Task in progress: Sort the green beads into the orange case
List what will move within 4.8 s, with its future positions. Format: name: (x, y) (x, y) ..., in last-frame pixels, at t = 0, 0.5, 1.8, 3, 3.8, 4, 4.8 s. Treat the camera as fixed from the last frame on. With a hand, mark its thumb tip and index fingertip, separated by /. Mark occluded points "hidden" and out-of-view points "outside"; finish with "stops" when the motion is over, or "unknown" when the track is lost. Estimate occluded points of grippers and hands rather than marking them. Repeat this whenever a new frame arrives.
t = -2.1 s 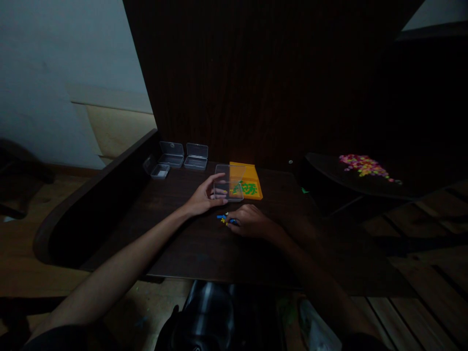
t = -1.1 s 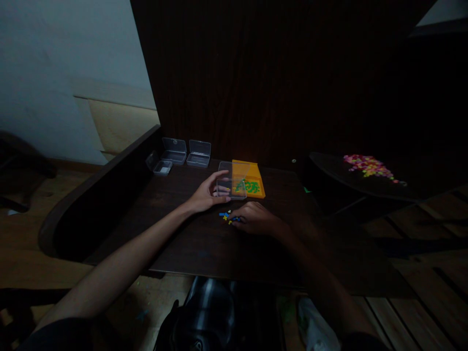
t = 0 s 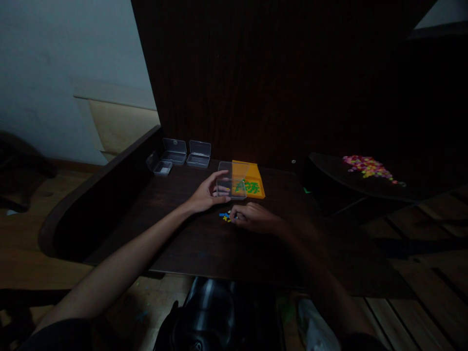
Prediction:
left hand: (230, 201)/(228, 173) (233, 206)/(233, 177) stops
right hand: (234, 221)/(232, 221) (242, 192)/(242, 193) (240, 193)/(232, 194) (240, 193)/(234, 189) (240, 192)/(234, 193) (240, 193)/(236, 195) (239, 196)/(235, 196)

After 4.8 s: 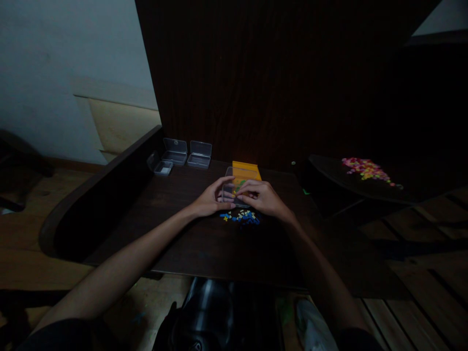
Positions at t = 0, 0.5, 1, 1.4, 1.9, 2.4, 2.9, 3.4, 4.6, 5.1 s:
clear plastic hinged case: (238, 188) (238, 189) (238, 189) (238, 189) (238, 190) (238, 189) (237, 188) (230, 182) stops
small yellow bead: (225, 219) (225, 219) (225, 219) (225, 219) (225, 219) (225, 219) (225, 219) (225, 219) (225, 219) (231, 199)
left hand: (235, 207)/(236, 179) (235, 209)/(236, 180) (235, 209)/(237, 180) (235, 208)/(237, 179) (235, 208)/(236, 179) (236, 209)/(237, 180) (234, 206)/(234, 177) (229, 198)/(226, 172) stops
right hand: (239, 197)/(236, 197) (239, 200)/(236, 199) (239, 199)/(234, 199) (240, 197)/(237, 197) (241, 197)/(235, 198) (239, 198)/(234, 194) (242, 193)/(236, 191) (230, 218)/(225, 220) (230, 219)/(226, 221) (234, 201)/(233, 203)

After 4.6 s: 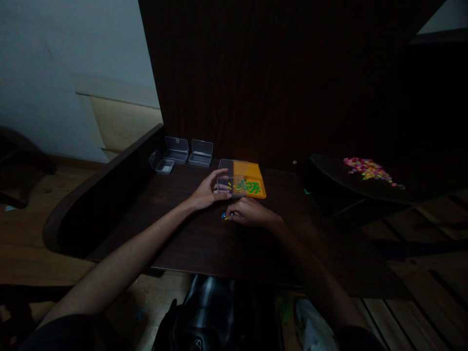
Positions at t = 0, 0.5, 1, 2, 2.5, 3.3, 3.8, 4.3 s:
small yellow bead: (227, 218) (232, 197) hidden hidden hidden hidden hidden hidden
left hand: (230, 198)/(228, 171) (230, 199)/(229, 172) (234, 203)/(235, 176) (235, 206)/(236, 178) (235, 206)/(236, 178) (231, 199)/(228, 173) stops
right hand: (231, 218)/(227, 219) (235, 199)/(234, 202) (246, 188)/(245, 189) (246, 195)/(242, 194) (245, 195)/(242, 196) (234, 219)/(229, 220) stops

